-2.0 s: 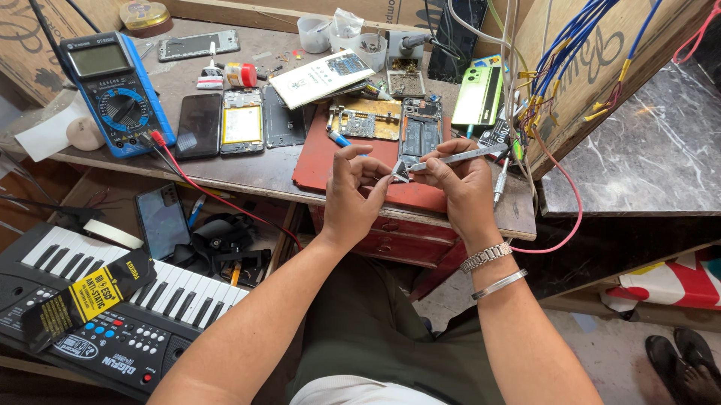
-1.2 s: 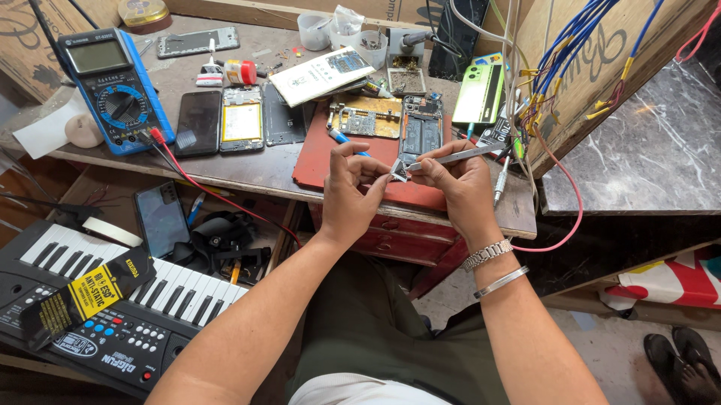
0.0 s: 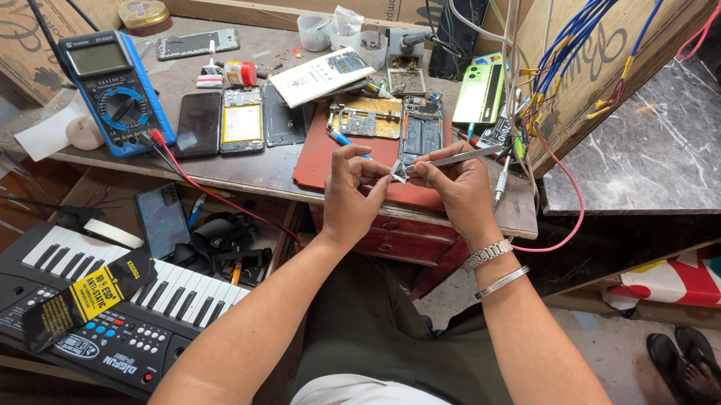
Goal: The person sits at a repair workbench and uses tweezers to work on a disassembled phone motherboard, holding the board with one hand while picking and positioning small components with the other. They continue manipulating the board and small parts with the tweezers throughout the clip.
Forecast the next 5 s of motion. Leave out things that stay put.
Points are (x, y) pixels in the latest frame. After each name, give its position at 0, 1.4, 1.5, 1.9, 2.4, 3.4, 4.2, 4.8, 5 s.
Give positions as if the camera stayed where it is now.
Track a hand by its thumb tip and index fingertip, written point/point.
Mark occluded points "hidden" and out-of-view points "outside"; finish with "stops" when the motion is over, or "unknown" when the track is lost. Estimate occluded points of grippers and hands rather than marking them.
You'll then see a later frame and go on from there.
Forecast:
metal tweezers: (455, 159) (452, 156) (453, 155) (445, 159) (449, 153) (451, 154) (444, 167) stops
small silver and black shield plate: (399, 171) (395, 166) (396, 166) (389, 168) (392, 162) (385, 160) (384, 158) (389, 164) (389, 164)
left hand: (389, 176)/(367, 149) (384, 171)/(367, 149) (387, 172)/(370, 152) (391, 174)/(372, 152) (391, 172)/(378, 152) (388, 173)/(383, 139) (381, 166)/(383, 150) (386, 171)/(387, 160) (387, 171)/(388, 159)
right hand: (423, 164)/(432, 159) (425, 162)/(433, 153) (425, 162)/(435, 153) (422, 164)/(431, 157) (430, 154)/(433, 152) (437, 153)/(439, 151) (425, 170)/(433, 163) stops

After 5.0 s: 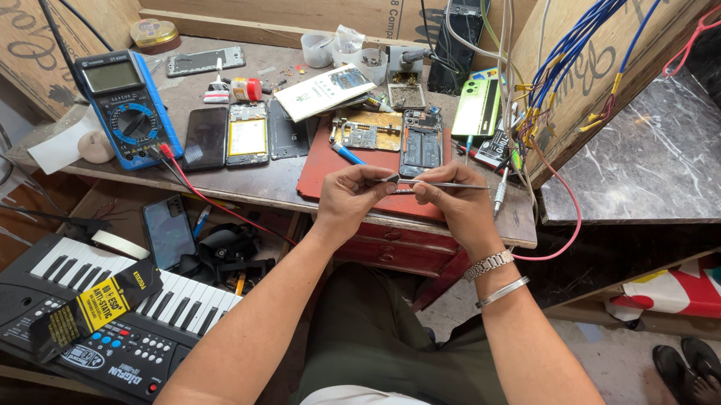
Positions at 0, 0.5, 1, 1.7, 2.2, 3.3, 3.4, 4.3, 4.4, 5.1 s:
metal tweezers: (444, 185) (452, 178) (452, 177) (407, 180) (406, 182) (395, 180) (395, 180) (397, 180) (397, 179) (432, 152)
small silver and black shield plate: (392, 179) (403, 177) (400, 175) (373, 160) (382, 168) (386, 176) (386, 176) (403, 185) stops
left hand: (389, 186)/(391, 174) (390, 185)/(394, 175) (389, 184)/(391, 177) (360, 163)/(364, 152) (374, 172)/(375, 154) (380, 178)/(361, 158) (380, 178)/(361, 159) (394, 194)/(376, 155) (395, 192)/(377, 158) (396, 190)/(394, 188)
right hand: (423, 186)/(428, 180) (436, 174)/(438, 174) (442, 172)/(442, 176) (415, 188)/(420, 181) (407, 192)/(409, 180) (409, 194)/(408, 183) (410, 194)/(407, 184) (413, 193)/(412, 182) (413, 191)/(413, 180) (446, 170)/(440, 153)

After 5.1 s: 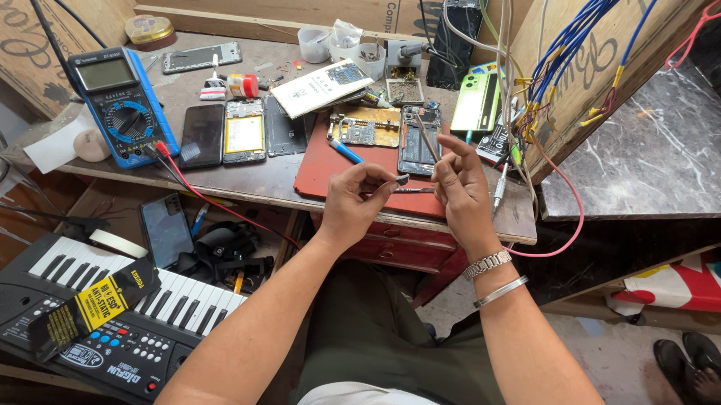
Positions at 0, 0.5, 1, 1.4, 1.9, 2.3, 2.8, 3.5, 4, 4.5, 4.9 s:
metal tweezers: (429, 146) (427, 170) (412, 179) (417, 179) (431, 176) (426, 184) (414, 177) (424, 181) (431, 155) (436, 156) (438, 163)
small silver and black shield plate: (402, 179) (403, 185) (401, 187) (402, 187) (406, 186) (404, 188) (402, 191) (407, 190) (421, 181) (420, 176) (425, 192)
left hand: (393, 186)/(391, 183) (392, 189)/(392, 185) (393, 186)/(386, 184) (398, 195)/(389, 171) (395, 188)/(386, 165) (394, 190)/(384, 171) (397, 191)/(387, 177) (400, 192)/(384, 180) (392, 189)/(383, 187) (390, 182)/(380, 175) (393, 182)/(383, 178)
right hand: (443, 165)/(438, 147) (418, 184)/(424, 176) (411, 193)/(417, 182) (412, 189)/(418, 180) (418, 181)/(425, 171) (416, 188)/(420, 184) (405, 194)/(412, 179) (413, 185)/(432, 169) (428, 175)/(443, 164) (428, 174)/(444, 162) (448, 163)/(450, 157)

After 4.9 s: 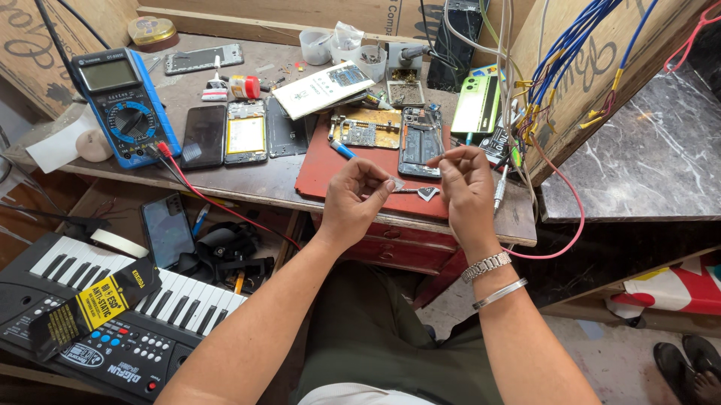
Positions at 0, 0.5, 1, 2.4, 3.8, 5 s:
metal tweezers: (437, 164) (457, 162) (465, 161) (459, 157) (444, 169) (446, 170)
left hand: (392, 183)/(382, 179) (399, 194)/(407, 180) (402, 205)/(405, 181) (389, 201)/(394, 169) (385, 187)/(371, 153) (386, 188)/(373, 153)
right hand: (446, 164)/(448, 158) (448, 179)/(451, 142) (456, 162)/(452, 149) (440, 164)/(430, 165) (438, 169)/(432, 163) (430, 174)/(428, 168)

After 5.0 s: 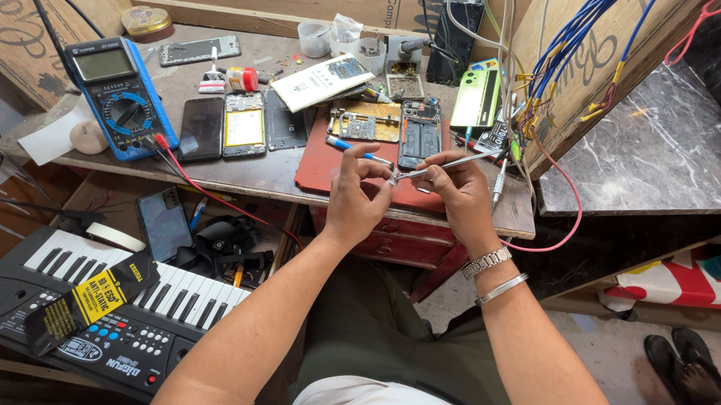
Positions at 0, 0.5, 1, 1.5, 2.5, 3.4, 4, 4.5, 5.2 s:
metal tweezers: (448, 164) (448, 165) (450, 165) (449, 166) (443, 163) (475, 147) (482, 154) (460, 147) (459, 154)
small silver and black shield plate: (424, 190) (424, 190) (424, 190) (424, 190) (424, 190) (424, 190) (432, 175) (408, 170) (408, 173)
small thin silvery film piece: (394, 178) (394, 178) (395, 178) (397, 178) (403, 173) (437, 170) hidden hidden hidden
left hand: (388, 181)/(376, 146) (389, 182)/(375, 146) (389, 183)/(375, 146) (392, 183)/(378, 148) (396, 181)/(388, 163) (399, 188)/(399, 172) (399, 187)/(398, 172) (398, 180)/(396, 168) (396, 184)/(395, 177)
right hand: (433, 168)/(430, 163) (430, 171)/(427, 164) (426, 173)/(424, 166) (422, 177)/(421, 168) (433, 165)/(431, 158) (451, 154)/(452, 147) (457, 155)/(447, 157) (446, 148)/(432, 150) (443, 159)/(430, 159)

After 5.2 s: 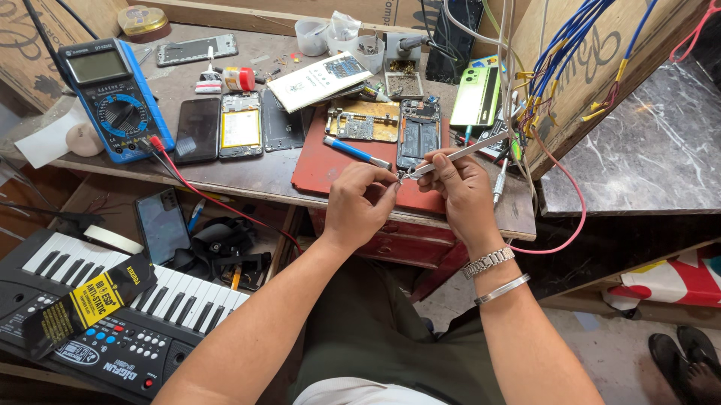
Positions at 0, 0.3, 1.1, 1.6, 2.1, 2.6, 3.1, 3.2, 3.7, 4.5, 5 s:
metal tweezers: (457, 154) (457, 154) (451, 160) (447, 157) (443, 155) (441, 154) (444, 156) (444, 157) (465, 154) (462, 156) (469, 153)
small silver and black shield plate: (406, 174) (404, 174) (403, 178) (406, 184) (404, 187) (402, 185) (400, 185) (399, 185) (400, 173) (403, 193) (403, 193)
left hand: (393, 186)/(392, 179) (393, 184)/(390, 177) (396, 188)/(394, 177) (399, 192)/(405, 171) (398, 195)/(404, 181) (400, 185)/(399, 177) (394, 182)/(394, 179) (393, 182)/(392, 179) (394, 174)/(390, 171) (402, 190)/(402, 182) (393, 186)/(401, 173)
right hand: (441, 159)/(428, 159) (436, 160)/(425, 161) (418, 171)/(410, 169) (425, 168)/(420, 160) (424, 169)/(431, 138) (430, 165)/(435, 144) (434, 166)/(439, 150) (436, 165)/(441, 149) (469, 152)/(470, 141) (460, 156)/(465, 144) (457, 156)/(461, 142)

